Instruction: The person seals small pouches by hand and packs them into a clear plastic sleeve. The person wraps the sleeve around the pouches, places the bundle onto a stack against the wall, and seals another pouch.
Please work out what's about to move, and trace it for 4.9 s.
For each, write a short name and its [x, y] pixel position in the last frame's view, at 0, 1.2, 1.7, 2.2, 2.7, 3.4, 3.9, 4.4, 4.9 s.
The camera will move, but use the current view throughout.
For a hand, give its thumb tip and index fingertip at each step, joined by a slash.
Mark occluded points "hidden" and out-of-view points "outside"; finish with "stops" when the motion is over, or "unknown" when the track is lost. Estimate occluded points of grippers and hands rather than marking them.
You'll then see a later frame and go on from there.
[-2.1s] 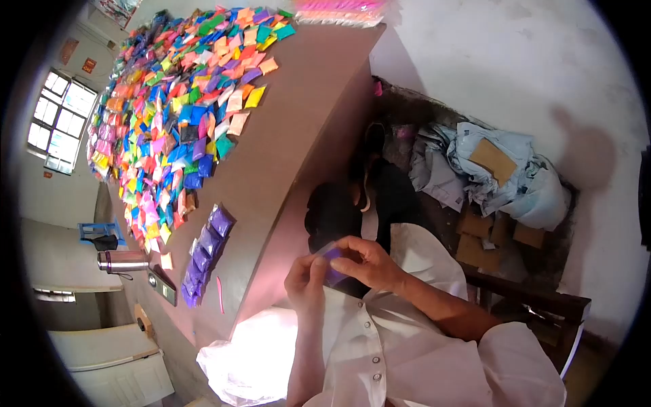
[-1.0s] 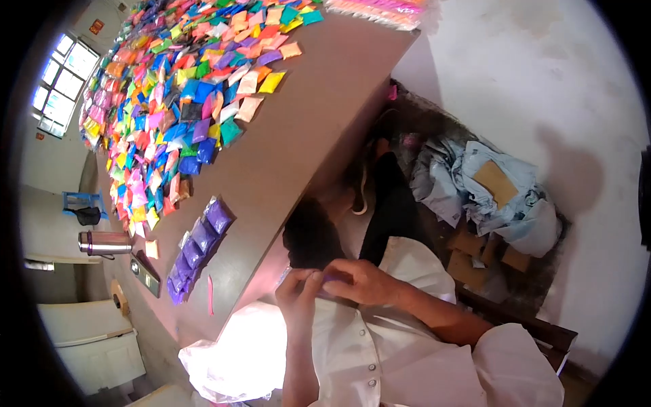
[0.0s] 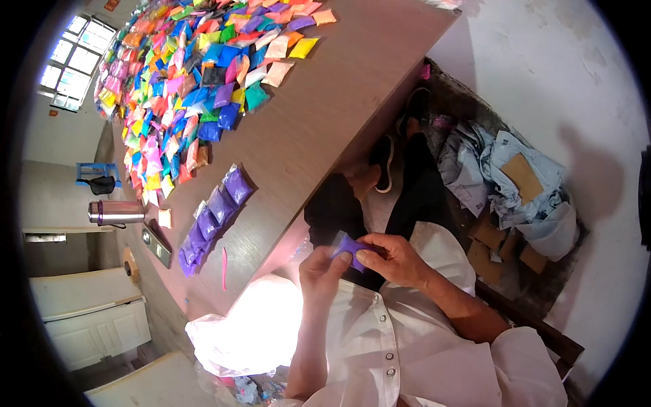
left hand: [347, 255]/[346, 251] [361, 258]/[359, 249] [354, 256]/[355, 251] [347, 257]/[347, 256] [345, 256]/[346, 251] [351, 258]/[352, 258] [349, 258]/[351, 256] [351, 261]/[350, 254] [343, 258]/[345, 262]
right hand: [358, 255]/[355, 250] [356, 248]/[353, 245] [359, 249]/[354, 244] [357, 250]/[354, 245] [354, 253]/[350, 247] [358, 244]/[355, 242] [356, 254]/[351, 236] [354, 249]/[351, 240] [353, 253]/[349, 248]

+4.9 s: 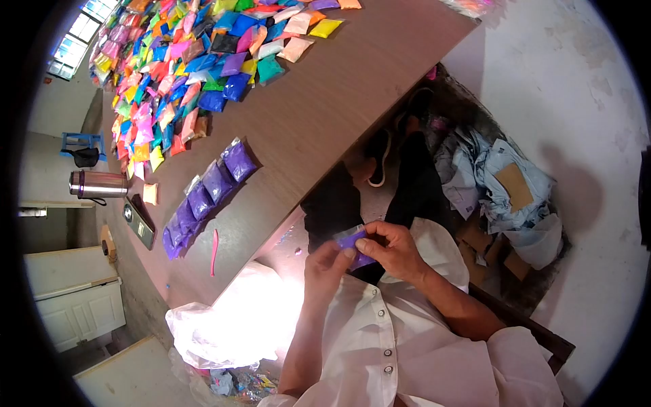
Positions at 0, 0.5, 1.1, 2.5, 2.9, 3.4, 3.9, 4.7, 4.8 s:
small purple pouch: [355, 247] [353, 252] [337, 193] [321, 147] [324, 145] [326, 145] [331, 146] [328, 147] [334, 143]
pink plastic sculpting tool: [214, 251] [214, 251] [214, 251] [291, 191] [310, 167] [311, 153] [323, 141] [296, 153] [297, 152]
left hand: [350, 248]/[351, 252] [343, 249]/[345, 247] [231, 260]/[223, 256] [293, 202]/[292, 188] [308, 174]/[306, 170] [302, 150]/[300, 151] [317, 134]/[315, 134] [294, 156]/[290, 157] [294, 158]/[291, 160]
right hand: [360, 243]/[355, 238] [354, 246]/[350, 242] [342, 183]/[342, 181] [344, 167]/[333, 150] [345, 165]/[337, 151] [343, 167]/[338, 153] [345, 170]/[340, 155] [344, 168]/[341, 152] [346, 162]/[348, 143]

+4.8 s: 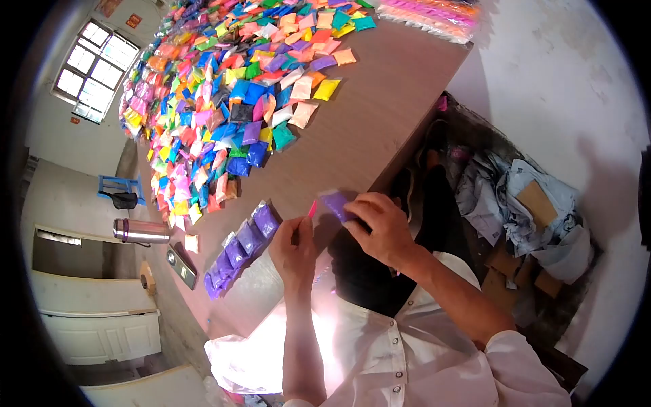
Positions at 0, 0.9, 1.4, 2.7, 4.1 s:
small purple pouch: [338, 206] [350, 204] [351, 204] [353, 205] [337, 195]
pink plastic sculpting tool: [310, 214] [344, 209] [325, 204] [339, 211] [290, 260]
left hand: [307, 220]/[305, 221] [342, 209]/[339, 212] [323, 207]/[321, 211] [338, 218]/[335, 220] [286, 267]/[285, 270]
right hand: [349, 220]/[349, 204] [361, 209]/[364, 203] [362, 209]/[365, 204] [363, 210]/[367, 205] [344, 202]/[352, 194]

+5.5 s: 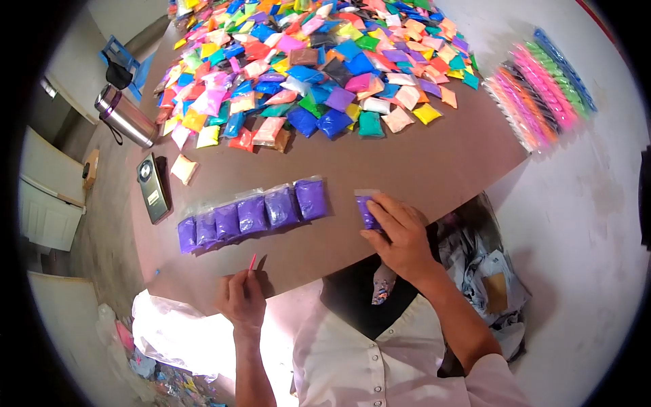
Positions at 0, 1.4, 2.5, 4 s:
small purple pouch: [369, 210] [311, 197] stops
pink plastic sculpting tool: [250, 268] [248, 270] [202, 287] [202, 287]
left hand: [248, 271]/[247, 273] [241, 279]/[241, 280] [171, 342]/[168, 348] [355, 330]/[349, 315]
right hand: [368, 234]/[373, 205] [334, 230]/[333, 198] [343, 219]/[341, 205] [426, 271]/[408, 254]

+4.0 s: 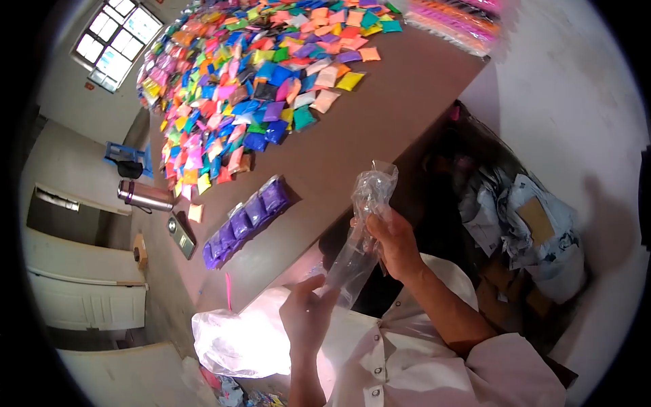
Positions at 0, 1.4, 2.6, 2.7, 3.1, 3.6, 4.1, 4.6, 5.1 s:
clear plastic sleeve: [360, 236] [401, 218] [397, 248] [393, 249] [400, 250] [402, 245] [399, 244] [398, 248] [389, 258]
left hand: [333, 293]/[318, 278] [397, 250]/[384, 237] [386, 246]/[377, 237] [378, 240]/[367, 237] [392, 270]/[389, 249] [388, 270]/[388, 266] [381, 232]/[350, 199] [381, 233]/[378, 220] [377, 230]/[374, 216]
right hand: [370, 218]/[361, 209] [398, 241]/[404, 217] [417, 247]/[412, 240] [418, 239]/[417, 236] [422, 231]/[424, 233] [434, 207]/[436, 220] [422, 203]/[425, 220] [412, 214]/[414, 223] [404, 244]/[400, 241]

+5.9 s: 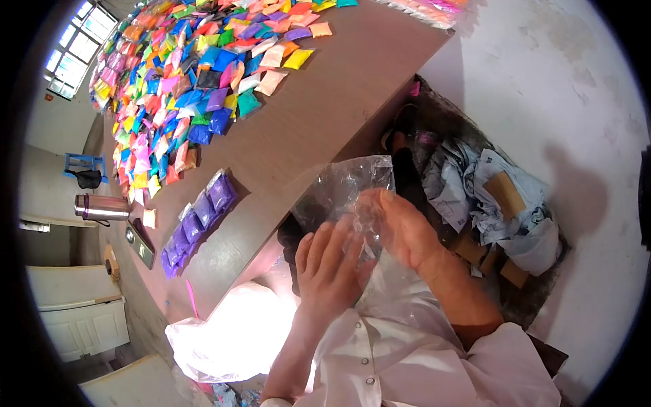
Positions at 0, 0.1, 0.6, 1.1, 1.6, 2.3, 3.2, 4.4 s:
small purple pouch: [221, 190] [221, 190] [221, 190] [221, 190] [221, 190] [221, 190] [221, 190] [257, 160]
clear plastic sleeve: [348, 209] [346, 214] [321, 180] [278, 149] [280, 141] [279, 141] [274, 134] [263, 138]
left hand: [367, 258]/[360, 233] [375, 260]/[364, 231] [330, 216]/[324, 187] [310, 173]/[299, 142] [321, 181]/[302, 139] [297, 149]/[283, 126] [288, 148]/[272, 126] [244, 165]/[240, 158]
right hand: [385, 195]/[359, 194] [380, 196]/[352, 193] [337, 122]/[309, 125] [261, 88]/[260, 93] [267, 69]/[268, 72] [336, 148]/[342, 164] [321, 131]/[325, 122] [309, 132]/[305, 125]

